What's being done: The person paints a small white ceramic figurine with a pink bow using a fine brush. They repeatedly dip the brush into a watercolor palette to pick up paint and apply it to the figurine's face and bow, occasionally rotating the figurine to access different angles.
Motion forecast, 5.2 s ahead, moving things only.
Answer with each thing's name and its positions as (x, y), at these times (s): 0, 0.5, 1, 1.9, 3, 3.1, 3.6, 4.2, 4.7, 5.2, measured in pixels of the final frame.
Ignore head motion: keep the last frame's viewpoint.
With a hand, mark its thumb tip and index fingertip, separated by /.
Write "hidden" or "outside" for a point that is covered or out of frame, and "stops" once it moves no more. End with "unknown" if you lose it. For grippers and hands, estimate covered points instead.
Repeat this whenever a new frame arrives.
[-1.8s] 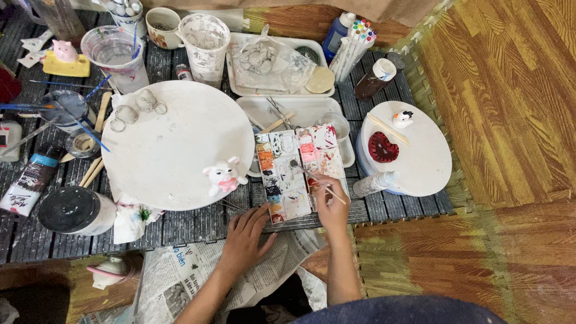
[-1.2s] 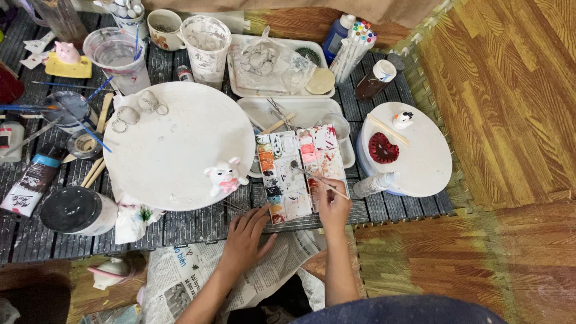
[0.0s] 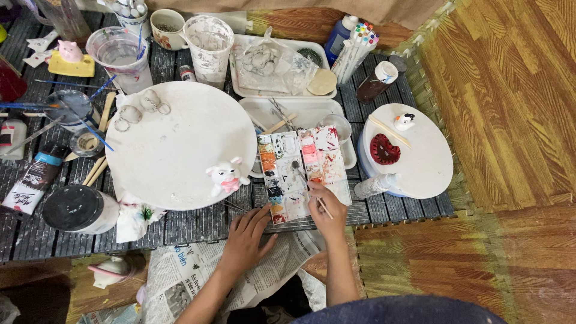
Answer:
fine wooden paintbrush: (317, 196) (334, 186) (348, 209) (329, 191) (313, 191) (315, 191) (317, 191) (319, 187) (317, 178) (321, 190)
left hand: (275, 236)/(266, 217) (274, 236)/(267, 217) (213, 242)/(210, 231) (148, 234)/(122, 228) (144, 234)/(127, 229) stops
right hand: (314, 193)/(313, 191) (327, 183)/(329, 184) (338, 200)/(342, 200) (318, 183)/(320, 180) (308, 187)/(306, 180) (309, 187)/(308, 179) (311, 187)/(311, 180) (311, 184)/(311, 176) (308, 175)/(304, 167) (312, 186)/(308, 177)

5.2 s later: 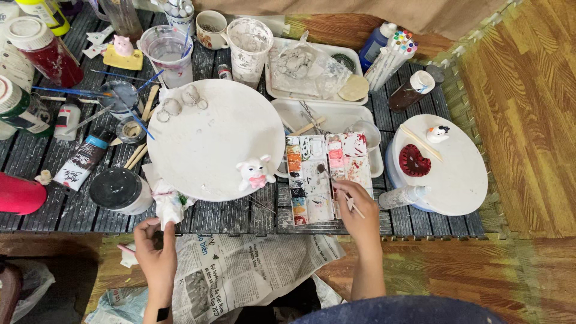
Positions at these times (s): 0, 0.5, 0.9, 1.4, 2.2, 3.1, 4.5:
fine wooden paintbrush: (347, 198) (344, 194) (347, 192) (336, 221) (240, 231) (249, 228) (240, 216)
left hand: (170, 225)/(157, 220) (167, 227)/(155, 220) (166, 226)/(156, 220) (181, 230)/(167, 216) (197, 237)/(185, 217) (175, 223)/(169, 213) (190, 219)/(174, 215)
right hand: (338, 193)/(335, 184) (337, 190)/(336, 181) (339, 187)/(337, 180) (319, 205)/(319, 206) (225, 228)/(222, 226) (241, 224)/(237, 224) (238, 213)/(232, 216)

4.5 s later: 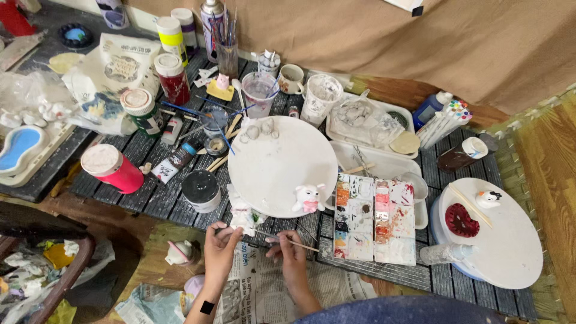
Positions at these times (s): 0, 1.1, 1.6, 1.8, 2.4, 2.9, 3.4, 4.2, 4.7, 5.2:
fine wooden paintbrush: (284, 239) (412, 248) (406, 239) (409, 242) (354, 243) (359, 235) (360, 234) (351, 238) stops
left hand: (239, 232)/(227, 226) (242, 252)/(224, 228) (243, 256)/(229, 236) (242, 257)/(229, 238) (318, 232)/(311, 176) (310, 224)/(309, 175) (312, 220)/(311, 183) (309, 221)/(308, 183) stops
right hand: (283, 236)/(277, 238) (393, 235)/(393, 232) (386, 226)/(387, 224) (390, 230)/(392, 228) (336, 228)/(338, 227) (346, 225)/(343, 221) (342, 221)/(344, 219) (330, 221)/(335, 220) (327, 220)/(333, 217) (325, 218)/(332, 217)

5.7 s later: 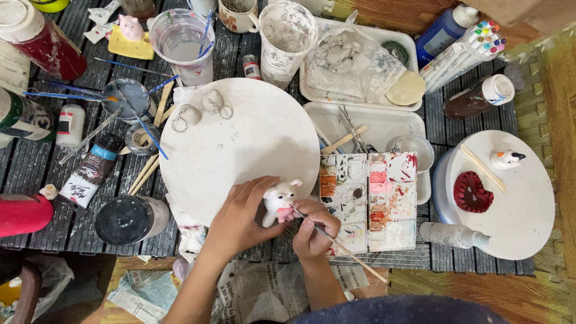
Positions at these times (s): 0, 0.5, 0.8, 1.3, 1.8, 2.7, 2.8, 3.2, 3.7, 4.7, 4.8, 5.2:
fine wooden paintbrush: (338, 244) (338, 244) (337, 245) (337, 246) (333, 250) (333, 249) (333, 249) (333, 249) (333, 248) (333, 249) (333, 249) (380, 234)
right hand: (306, 217)/(314, 215) (307, 217)/(314, 214) (307, 217)/(314, 214) (305, 218)/(312, 215) (302, 218)/(310, 215) (302, 219)/(308, 215) (302, 218)/(308, 215) (303, 217)/(309, 213) (303, 217)/(308, 213) (302, 218)/(308, 214) (301, 219)/(308, 215) (370, 223)/(367, 219)

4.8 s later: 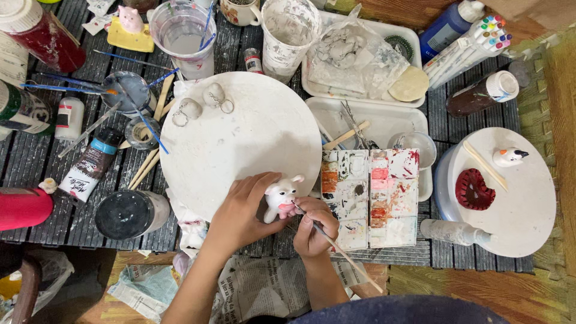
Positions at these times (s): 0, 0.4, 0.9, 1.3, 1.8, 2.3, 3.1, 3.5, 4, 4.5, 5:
fine wooden paintbrush: (337, 246) (384, 231) (424, 237) (405, 207) (389, 236) (326, 238) stops
white ceramic figurine with pink bow: (282, 198) (284, 200) (287, 202) (288, 202) (288, 202) (269, 190) stops
left hand: (282, 220)/(277, 174) (287, 219)/(278, 176) (293, 221)/(282, 178) (293, 220)/(282, 178) (292, 221)/(283, 179) (279, 209)/(258, 172) stops
right hand: (305, 216)/(311, 211) (374, 220)/(370, 216) (389, 212)/(393, 211) (375, 194)/(379, 195) (352, 213)/(354, 210) (294, 212)/(300, 214) (293, 207)/(298, 209) (290, 206)/(295, 210) stops

